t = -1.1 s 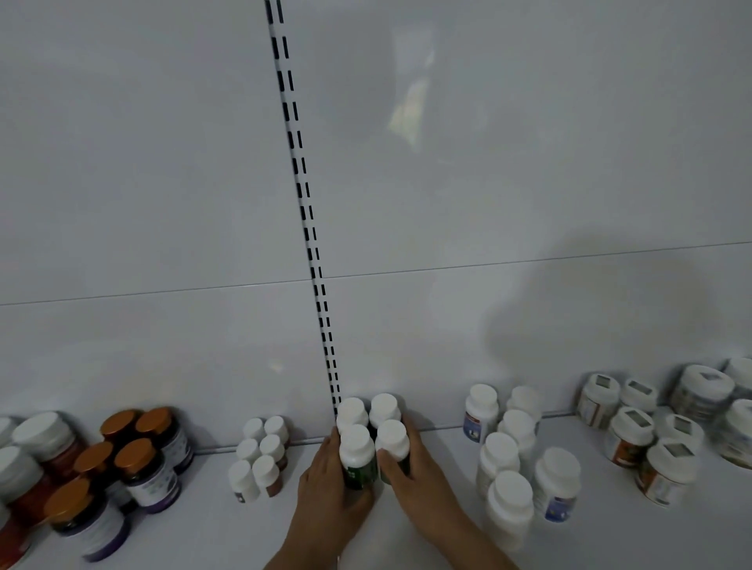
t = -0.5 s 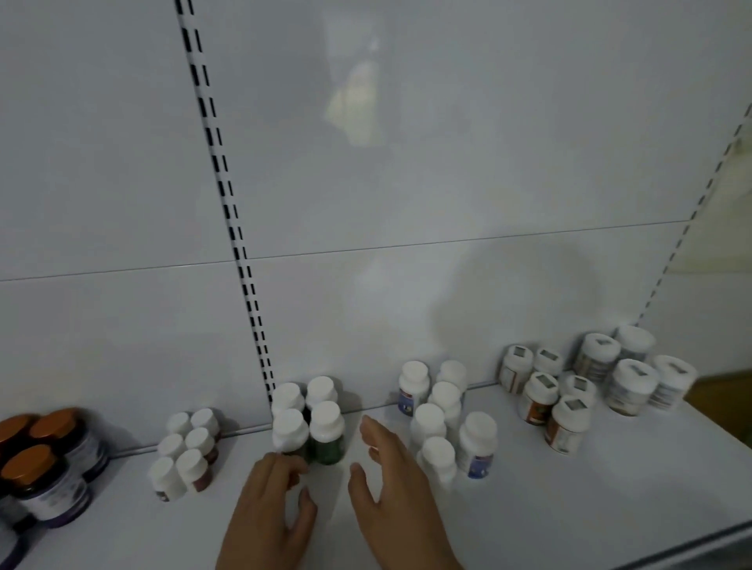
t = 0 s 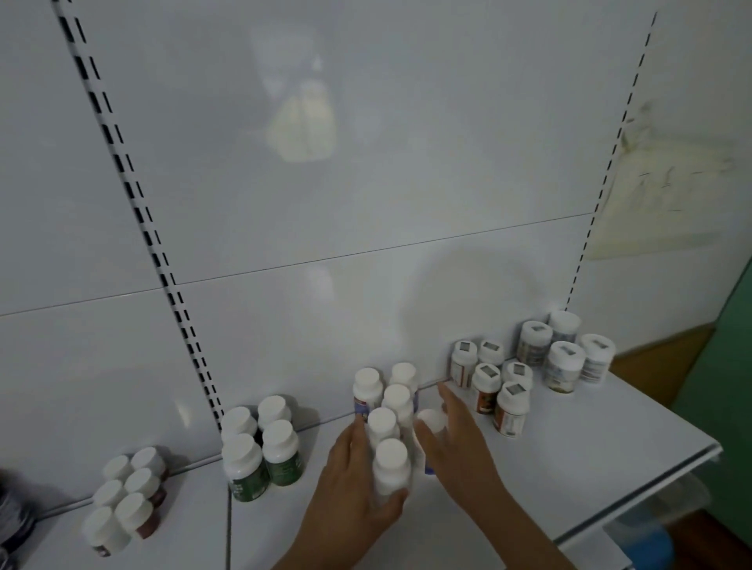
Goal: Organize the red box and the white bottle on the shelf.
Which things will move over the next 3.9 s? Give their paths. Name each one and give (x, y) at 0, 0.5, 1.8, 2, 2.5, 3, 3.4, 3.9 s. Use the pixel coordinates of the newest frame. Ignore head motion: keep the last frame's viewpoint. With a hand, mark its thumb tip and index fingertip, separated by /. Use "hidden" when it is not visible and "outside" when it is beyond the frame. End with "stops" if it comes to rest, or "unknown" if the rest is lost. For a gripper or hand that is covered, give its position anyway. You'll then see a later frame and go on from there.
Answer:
bunch of six white bottles with blue labels: (397, 425) (399, 411) (377, 420) stops
left hand: (407, 488)/(361, 407) (396, 455)/(380, 384) (398, 463)/(349, 403) (400, 466)/(358, 407) (375, 475)/(360, 443) (523, 429)/(481, 379) (517, 414)/(464, 376) (512, 415)/(463, 372)
right hand: (415, 418)/(435, 383) (400, 421)/(417, 378) (402, 376)/(375, 382) (409, 380)/(379, 385) (490, 415)/(468, 407) (547, 395)/(544, 367) (502, 377)/(493, 346) (493, 387)/(482, 347)

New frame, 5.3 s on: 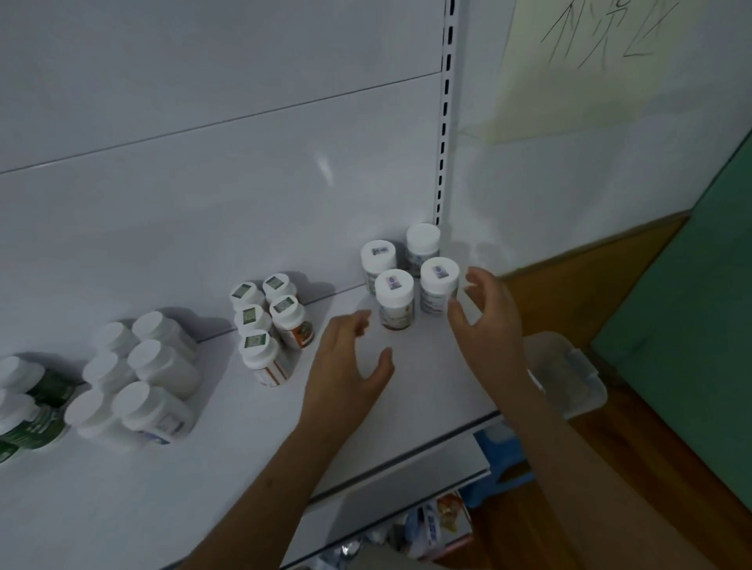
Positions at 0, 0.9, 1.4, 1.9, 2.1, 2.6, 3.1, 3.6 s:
left hand: (390, 350)/(370, 314) (408, 308)/(377, 280) (408, 317)/(367, 279) (290, 362)/(233, 330) (294, 354)/(250, 308) (283, 361)/(252, 308) (273, 360)/(259, 309) (268, 358)/(259, 324)
right hand: (452, 299)/(468, 273) (420, 295)/(417, 257) (431, 312)/(461, 250) (309, 326)/(317, 272) (281, 331)/(275, 289) (280, 328)/(281, 298) stops

